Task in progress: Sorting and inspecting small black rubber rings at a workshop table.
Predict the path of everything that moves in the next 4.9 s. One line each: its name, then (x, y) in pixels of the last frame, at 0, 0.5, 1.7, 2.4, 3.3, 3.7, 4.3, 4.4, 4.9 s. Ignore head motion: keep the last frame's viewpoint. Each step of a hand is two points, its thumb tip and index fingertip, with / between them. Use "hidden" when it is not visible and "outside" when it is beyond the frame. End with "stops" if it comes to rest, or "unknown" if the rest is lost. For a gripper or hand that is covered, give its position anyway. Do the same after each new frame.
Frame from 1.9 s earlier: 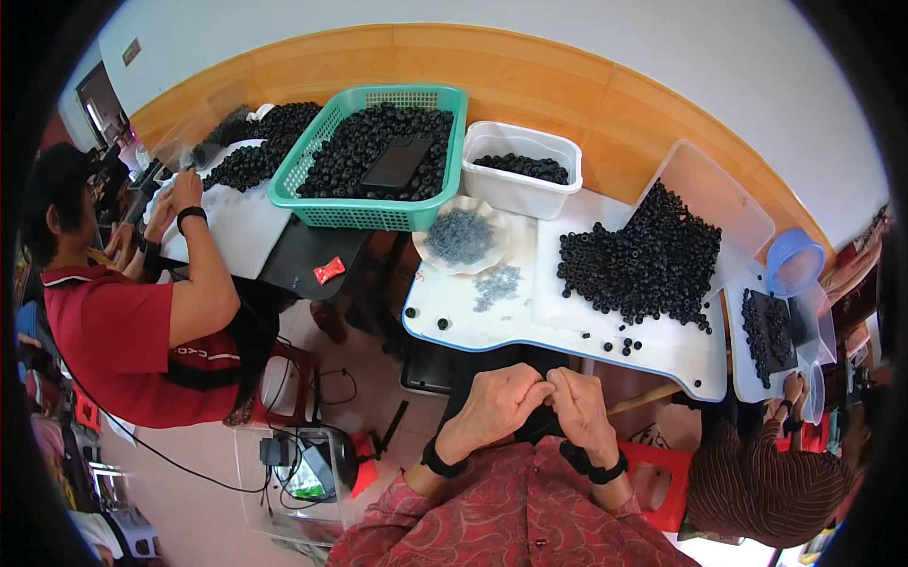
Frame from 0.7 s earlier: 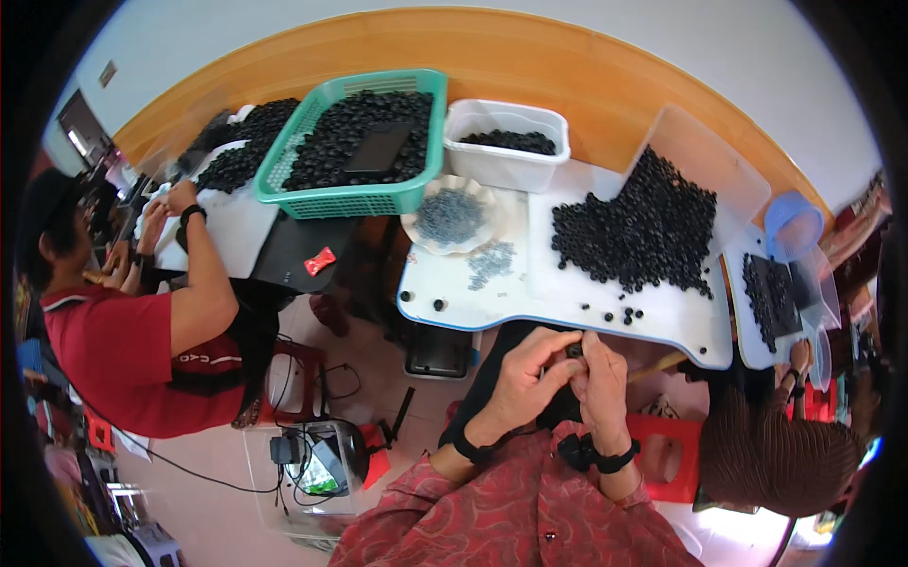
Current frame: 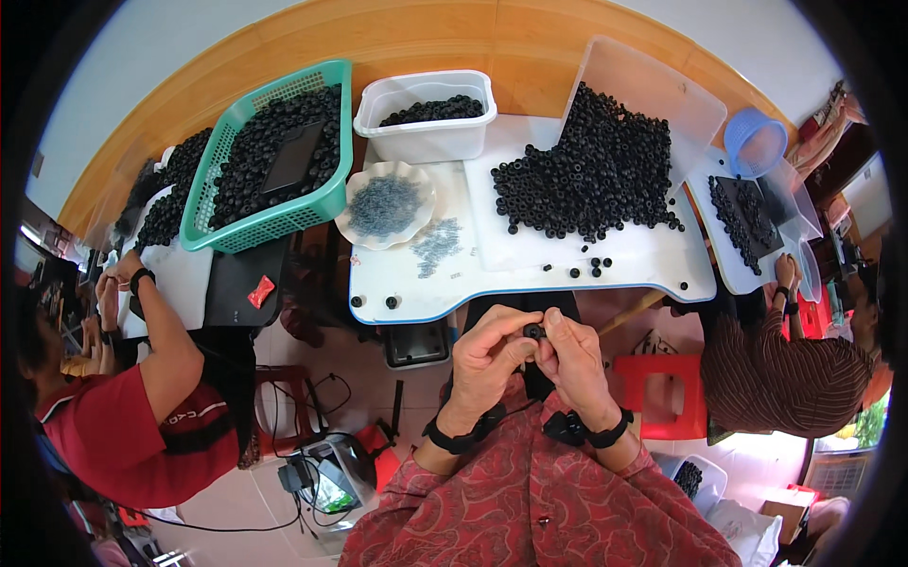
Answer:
black rubber ring: (533, 332) (504, 300) hidden hidden hidden hidden hidden hidden hidden
left hand: (535, 343)/(538, 315) (501, 305)/(507, 289) outside unknown
right hand: (556, 311)/(545, 356) (536, 314)/(530, 349) (623, 400)/(609, 405) (645, 405)/(634, 407) (668, 392)/(660, 392) (671, 364)/(667, 362) (671, 367)/(668, 365) (666, 370)/(663, 368) (553, 294)/(544, 289)

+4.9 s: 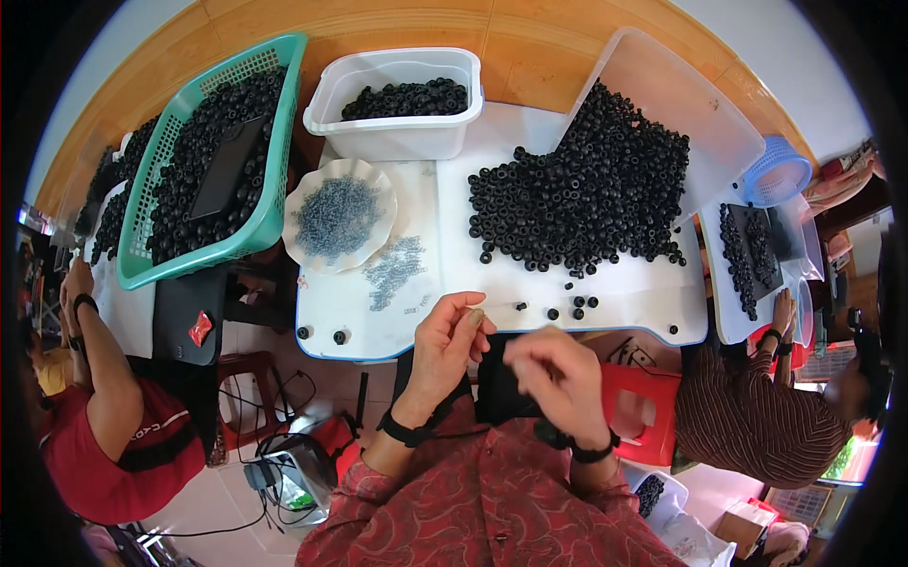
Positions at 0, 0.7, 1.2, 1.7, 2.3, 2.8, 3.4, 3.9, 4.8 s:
small metal spring: (472, 309) (513, 310) (561, 308) (561, 311) (545, 312) (515, 318) hidden hidden hidden
black rubber ring: hidden hidden hidden hidden (517, 293) (506, 310) (496, 330) (493, 330) (488, 325)
left hand: (475, 314)/(483, 299) (509, 312)/(516, 297) (535, 281)/(537, 266) (538, 281)/(527, 268) (505, 288)/(519, 280) (495, 308)/(513, 299) (489, 325)/(506, 321) (482, 324)/(501, 320) (483, 320)/(499, 314)
right hand: (524, 359)/(515, 354) (521, 324)/(519, 317) (563, 316)/(564, 313) (565, 318)/(565, 315) (547, 322)/(546, 317) (522, 322)/(524, 315) (509, 336)/(511, 330) (507, 333)/(507, 333) (495, 330)/(498, 323)

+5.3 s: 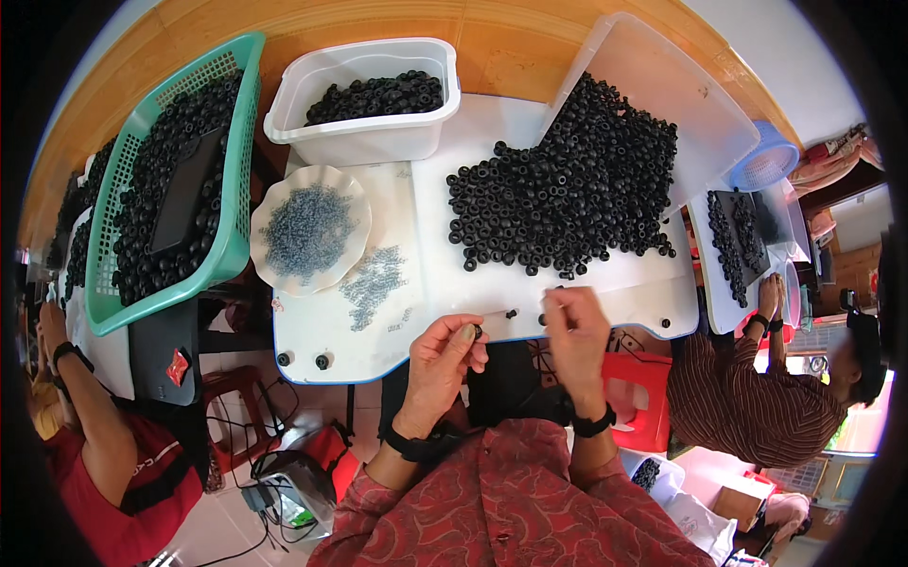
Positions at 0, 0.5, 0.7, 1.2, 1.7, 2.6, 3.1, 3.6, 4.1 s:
small black insert: (566, 275) (564, 273) (563, 275) (533, 303) (504, 325) (491, 333) (487, 337) (478, 342) hidden
left hand: (467, 329)/(480, 320) (464, 329)/(479, 322) (460, 326)/(478, 322) (458, 329)/(476, 323) (461, 337)/(476, 326) (473, 345)/(486, 332) (461, 340)/(474, 325) (444, 339)/(463, 320) (446, 340)/(463, 323)
right hand: (550, 302)/(552, 297) (571, 279)/(573, 274) (569, 280)/(572, 275) (540, 306)/(541, 300) (513, 331)/(502, 309) (497, 342)/(502, 310) (492, 344)/(491, 329) (484, 349)/(484, 334) unknown

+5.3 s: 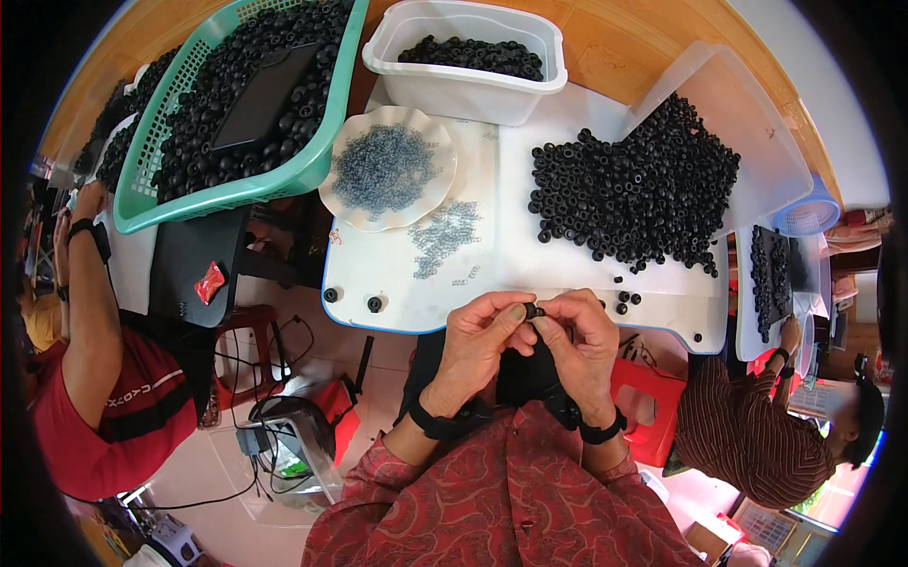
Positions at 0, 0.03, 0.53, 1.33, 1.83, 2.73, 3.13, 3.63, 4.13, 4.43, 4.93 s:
black rubber ring: (528, 310) (528, 310) (526, 314) (517, 317) (518, 317) (521, 318) (517, 318) (519, 317) (517, 322) (511, 332) (516, 335)
left hand: (517, 311)/(529, 297) (517, 311)/(530, 297) (515, 315)/(529, 298) (526, 326)/(528, 304) (526, 325)/(531, 310) (517, 320)/(531, 303) (511, 316)/(526, 302) (515, 320)/(527, 304) (500, 329)/(529, 300) (488, 336)/(525, 310) (517, 343)/(520, 322)
right hand: (543, 317)/(546, 306) (543, 318)/(546, 306) (541, 321)/(544, 310) (529, 328)/(534, 319) (527, 332)/(533, 319) (486, 338)/(513, 297) (487, 331)/(508, 299) (490, 323)/(512, 297) (474, 348)/(525, 284) (473, 365)/(527, 294) (529, 341)/(528, 322)

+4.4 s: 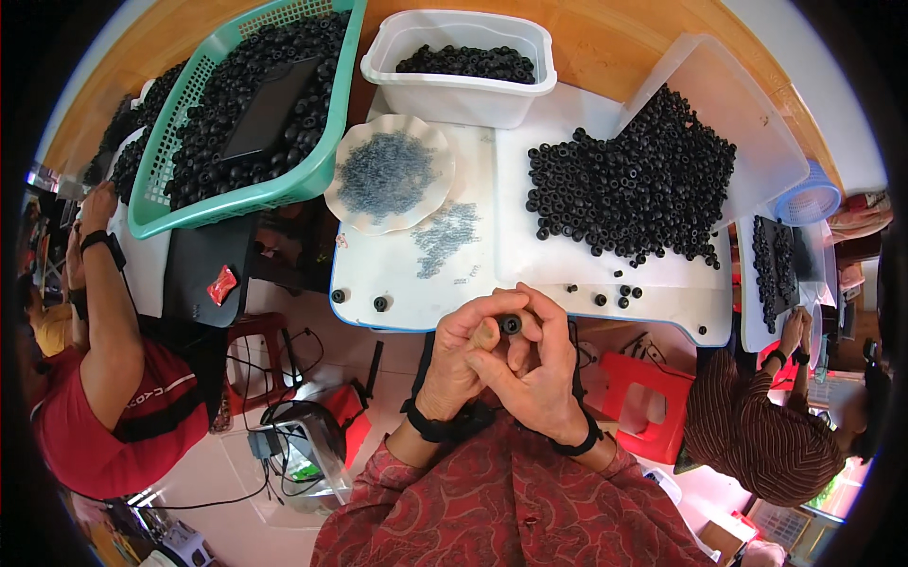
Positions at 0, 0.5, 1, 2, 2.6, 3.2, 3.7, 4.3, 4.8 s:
black rubber ring: (509, 325) (515, 328) (527, 334) (511, 272) hidden hidden hidden hidden hidden
black rubber ring: hidden hidden hidden hidden (644, 259) (644, 259) (638, 265) (617, 270) (519, 292)
left hand: (486, 328)/(522, 303) (516, 336)/(518, 315) (532, 349)/(534, 315) (513, 279)/(521, 260) (504, 79)/(505, 84) (516, 286)/(518, 276) (530, 304)/(530, 293) (537, 310)/(540, 298) (516, 300)/(519, 285)
right hand: (474, 357)/(524, 287) (528, 333)/(526, 314) (545, 333)/(541, 323) (546, 334)/(543, 337) (552, 328)/(552, 328) (639, 276)/(645, 267) (628, 274)/(640, 264) (606, 284)/(615, 267) (531, 307)/(527, 284)

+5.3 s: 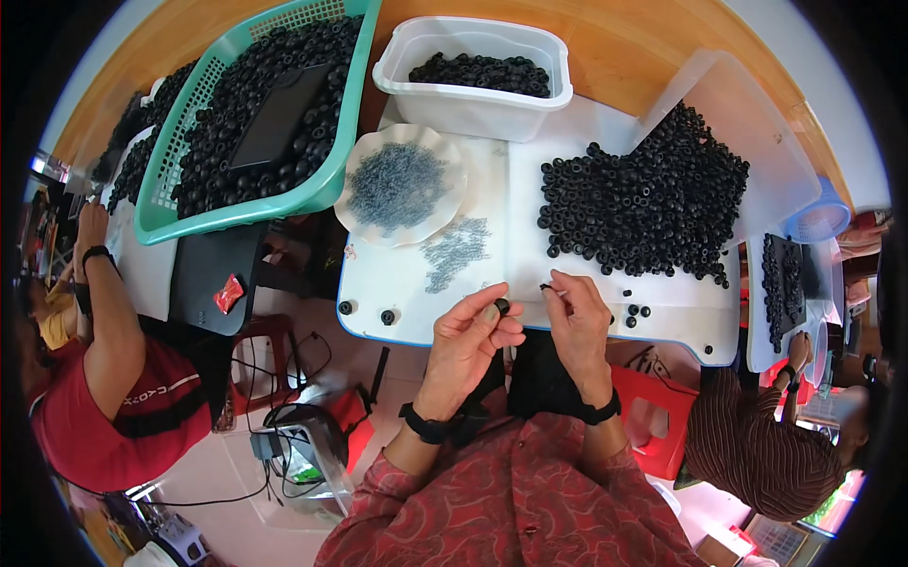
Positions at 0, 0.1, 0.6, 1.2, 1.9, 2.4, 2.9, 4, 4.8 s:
black rubber ring: (501, 305) (500, 309) (485, 322) (469, 318) (471, 318) (480, 319) (482, 320) (491, 328) (496, 331)
left hand: (491, 309)/(502, 287) (489, 311)/(503, 293) (474, 320)/(491, 307) (455, 316)/(473, 307) (459, 316)/(476, 306) (467, 316)/(482, 301) (470, 315)/(486, 306) (481, 322)/(494, 312) (487, 325)/(501, 317)
right hand: (553, 293)/(558, 275) (553, 291)/(558, 275) (530, 297)/(531, 284) (499, 300)/(494, 285) (516, 322)/(514, 315) (521, 324)/(517, 316) (518, 330)/(521, 317) (511, 332)/(512, 321) (506, 337)/(512, 323)

